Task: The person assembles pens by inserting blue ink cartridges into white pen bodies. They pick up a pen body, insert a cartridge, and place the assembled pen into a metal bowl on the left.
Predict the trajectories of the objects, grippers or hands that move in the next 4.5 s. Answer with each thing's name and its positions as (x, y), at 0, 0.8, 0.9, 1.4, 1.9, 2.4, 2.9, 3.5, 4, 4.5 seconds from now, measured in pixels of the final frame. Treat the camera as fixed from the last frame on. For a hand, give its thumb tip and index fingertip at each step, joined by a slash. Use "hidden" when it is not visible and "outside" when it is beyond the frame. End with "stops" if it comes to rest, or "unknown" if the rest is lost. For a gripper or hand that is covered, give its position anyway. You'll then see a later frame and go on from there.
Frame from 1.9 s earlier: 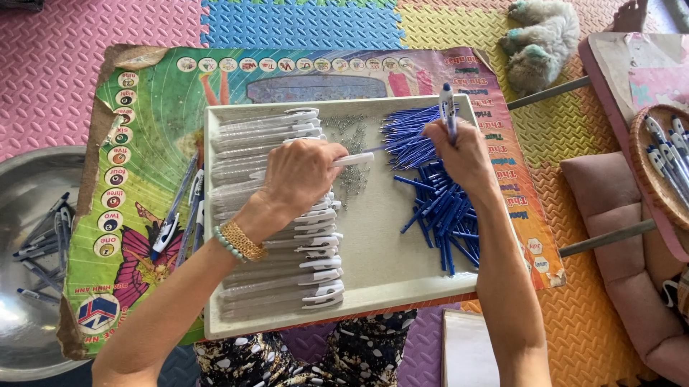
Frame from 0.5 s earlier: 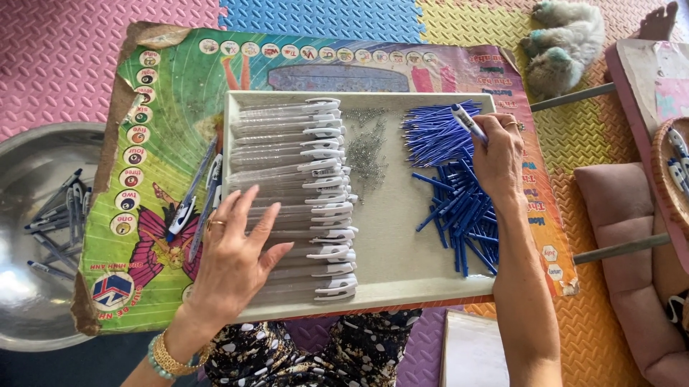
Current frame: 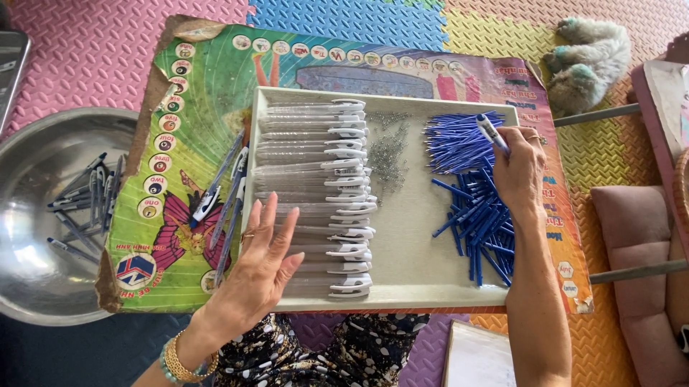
blue and white pen: (494, 135) (514, 137) (514, 137) (444, 136) (476, 151) (451, 178) (445, 185) (449, 132) (509, 93) (534, 163)
clear pen with white clip: (216, 183) (194, 136) (203, 111) (354, 189) (360, 194) (352, 195) (350, 195) (353, 217) (345, 256) (339, 241)
blue pen plunger: hidden hidden hidden hidden (381, 140) (362, 135) (364, 139) (392, 163) (443, 150) hidden
left hand: (298, 256)/(291, 207) (196, 156)/(199, 137) (221, 137)/(219, 112) (366, 193)/(366, 188) (364, 197)/(374, 174) (360, 194)/(368, 170) (361, 196)/(365, 169) (360, 218)/(376, 195) (359, 253)/(388, 194) (356, 236)/(382, 189)
right hand: (499, 141)/(494, 131) (491, 128)/(479, 129) (474, 131)/(457, 138) (408, 137)/(391, 129) (444, 131)/(403, 146) (370, 175)/(381, 169) (363, 180)/(374, 176) (400, 154)/(383, 151) (477, 118)/(458, 135) (512, 181)/(511, 183)

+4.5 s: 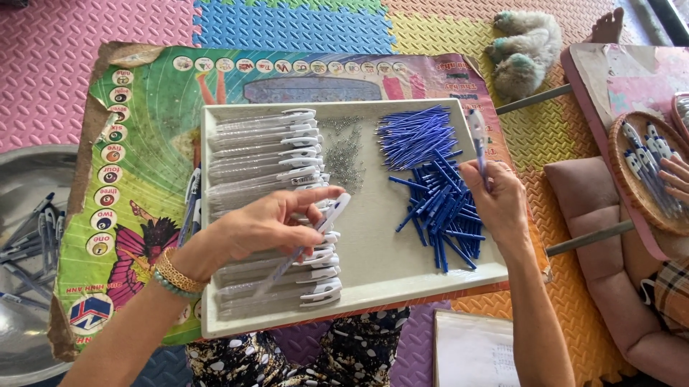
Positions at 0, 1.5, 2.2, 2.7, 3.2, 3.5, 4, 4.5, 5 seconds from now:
blue and white pen: (480, 148) (418, 147) (424, 145) (451, 124) (457, 118) (477, 108) (428, 151) (400, 170) (402, 170)
clear pen with white clip: (301, 247) (270, 111) hidden hidden hidden hidden hidden hidden hidden
clear pen with white clip: hidden (187, 235) (187, 235) (187, 235) (187, 235) (188, 221) (237, 160) (319, 190) (321, 191)
left hand: (318, 240)/(340, 191) (276, 113)/(290, 107) (286, 104)/(286, 87) (365, 170)/(360, 170) (202, 180)/(200, 158) (193, 218)/(183, 188) (252, 170)/(246, 152) (325, 193)/(331, 169) (328, 195)/(329, 174)
right hand: (463, 167)/(463, 169) (418, 150)/(410, 140) (416, 149)/(411, 148) (440, 132)/(437, 135) (447, 124)/(448, 116) (449, 104)/(424, 123) (370, 159)/(374, 147) (338, 173)/(345, 169) (337, 171)/(343, 168)

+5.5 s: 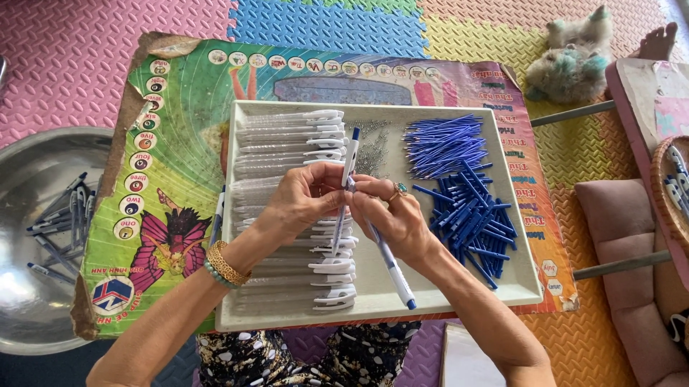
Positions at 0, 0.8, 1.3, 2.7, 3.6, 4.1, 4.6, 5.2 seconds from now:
blue and white pen: (385, 253) (451, 122) (407, 143) (466, 136) (481, 155) (470, 179) (516, 165) (409, 144)
clear pen with white clip: (346, 191) (356, 232) (332, 226) (332, 142) (301, 256) hidden hidden hidden
thin blue ink refill: hidden hidden hidden (398, 154) (420, 177) (412, 202) hidden hidden
blue pen plunger: (355, 134) (404, 169) (390, 186) stops
left hand: (358, 195)/(355, 176) (362, 235)/(381, 199) (341, 222)/(361, 183) (300, 144)/(311, 141) (302, 262)/(316, 251) (382, 215)/(378, 214) (387, 209)/(387, 210) (367, 175)/(369, 180)
right hand: (356, 197)/(356, 202) (420, 138)/(412, 159) (394, 162)/(396, 165) (431, 154)/(424, 156) (453, 168)/(449, 180) (443, 187)/(438, 198) (489, 176)/(486, 184) (408, 165)/(415, 167)

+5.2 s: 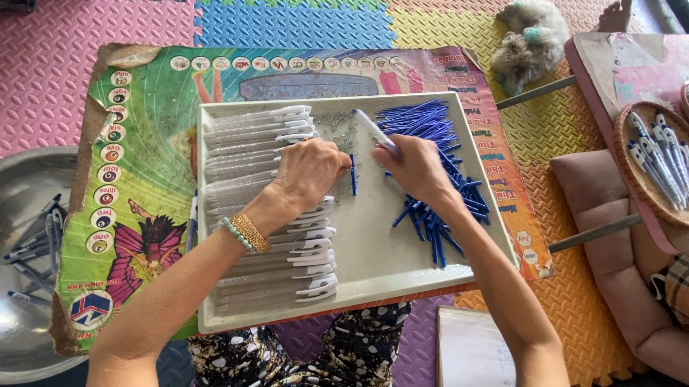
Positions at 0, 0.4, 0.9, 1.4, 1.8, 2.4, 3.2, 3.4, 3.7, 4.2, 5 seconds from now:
blue and white pen: (377, 133) (350, 130) (391, 128) (450, 190) (422, 111) (399, 123) (383, 163) (380, 165) (381, 165) (391, 210) (452, 83)
clear pen with white clip: (192, 224) (192, 224) (192, 224) (192, 224) (192, 224) (151, 212) (284, 187) (287, 190) (288, 190) (291, 200) (291, 246)
blue pen plunger: hidden hidden hidden hidden hidden (170, 152) (298, 131) (301, 135) (303, 137) (312, 144) (397, 132)
left hand: (339, 167)/(341, 172) (334, 162)/(338, 171) (167, 130)/(172, 120) (56, 276)/(53, 273) (189, 253)/(177, 213) (169, 214)/(170, 191) (303, 190)/(310, 165) (307, 194)/(313, 167) (310, 197)/(314, 173) (311, 202)/(318, 181) (309, 245)/(332, 189)
right hand: (378, 154)/(386, 156) (353, 157)/(358, 159) (391, 158)/(385, 156) (443, 204)/(452, 190) (422, 98)/(376, 120) (361, 121)/(361, 123) (335, 164)/(332, 163) (328, 167)/(327, 166) (322, 170)/(323, 170) (323, 194)/(323, 196) (426, 103)/(414, 117)

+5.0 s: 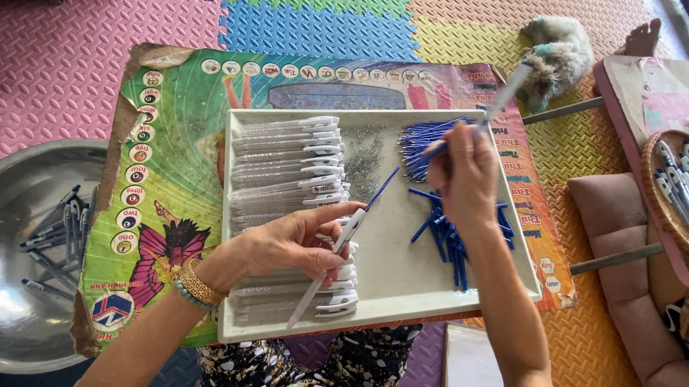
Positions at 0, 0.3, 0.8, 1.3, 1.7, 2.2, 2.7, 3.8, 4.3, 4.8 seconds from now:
blue and white pen: (493, 110) (504, 184) (444, 166) (480, 131) (479, 137) (493, 134) (512, 117) (500, 135) (512, 151) (510, 152)
clear pen with white clip: (326, 269) (321, 271) (322, 267) (316, 219) (302, 241) hidden hidden hidden hidden hidden
bunch of blue and white pens: (62, 226) (62, 226) (62, 226) (62, 226) (62, 226) (62, 226) (62, 226) (62, 226) (62, 226) (86, 212)
thin blue ink refill: (377, 195) (379, 199) (384, 203) (406, 169) (405, 177) (410, 176) hidden hidden hidden hidden
left hand: (338, 264)/(363, 207) (335, 264)/(364, 211) (341, 263)/(371, 212) (331, 223)/(344, 204) (309, 248)/(316, 237) (384, 204)/(388, 198) (354, 191)/(354, 187) (100, 256)/(82, 274) (108, 265)/(72, 227) (130, 251)/(87, 224)
right hand: (464, 127)/(450, 140) (489, 196)/(487, 205) (408, 189)/(389, 183) (447, 137)/(436, 147) (445, 147)/(432, 155) (456, 144)/(441, 157) (491, 131)/(480, 139) (480, 131)/(469, 136) (488, 140)/(478, 147) (485, 142)/(474, 150)

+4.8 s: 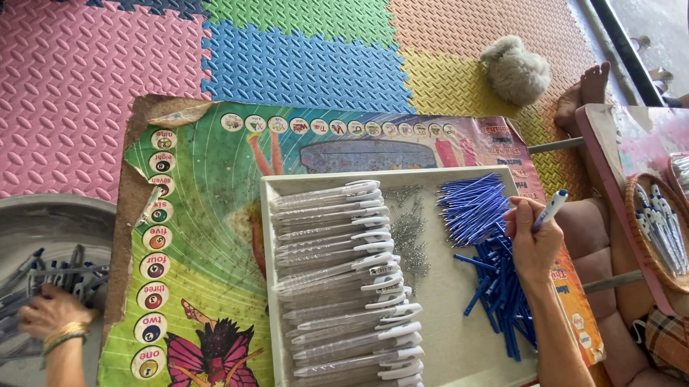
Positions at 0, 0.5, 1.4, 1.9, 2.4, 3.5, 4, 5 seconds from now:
blue and white pen: (548, 212) (540, 211) (530, 199) (520, 206) (510, 206) (563, 203) (498, 252) (485, 273)
bunch of blue and white pens: (59, 285) (52, 311) outside outside outside stops
clear pen with white clip: hidden hidden hidden hidden (186, 255) (322, 257) (376, 274) (380, 287)
left hand: (102, 312)/(44, 286) (69, 306)/(72, 317) (108, 329)/(105, 326) (253, 262)/(200, 227) (194, 263)/(180, 252) (335, 277)/(325, 221) (388, 286)/(382, 237) (399, 293)/(390, 258)
right hand: (523, 201)/(508, 205) (517, 202)/(503, 200) (511, 197)/(493, 196) (507, 202)/(492, 202) (503, 207)/(488, 203) (532, 193)/(479, 200) (424, 265)/(425, 255) (399, 272)/(409, 265)

